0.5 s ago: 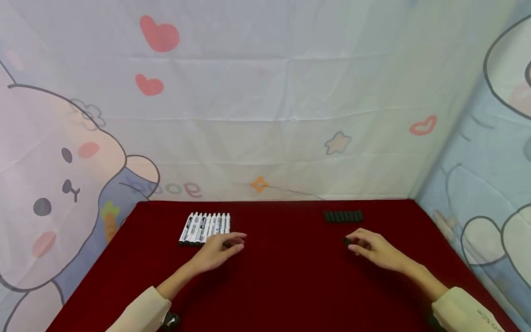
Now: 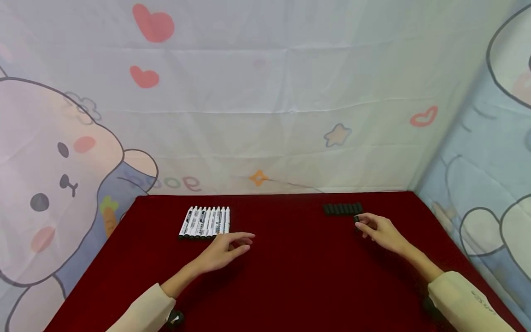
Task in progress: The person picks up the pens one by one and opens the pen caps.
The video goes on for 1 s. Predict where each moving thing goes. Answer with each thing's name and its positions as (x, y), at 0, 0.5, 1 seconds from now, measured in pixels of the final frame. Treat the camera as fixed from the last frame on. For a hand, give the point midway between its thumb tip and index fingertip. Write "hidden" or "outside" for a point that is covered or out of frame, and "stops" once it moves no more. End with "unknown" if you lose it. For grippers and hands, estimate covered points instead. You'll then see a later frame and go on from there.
black pen cap: (357, 219) (368, 204) (368, 204)
right hand: (349, 218) (359, 200) (358, 199)

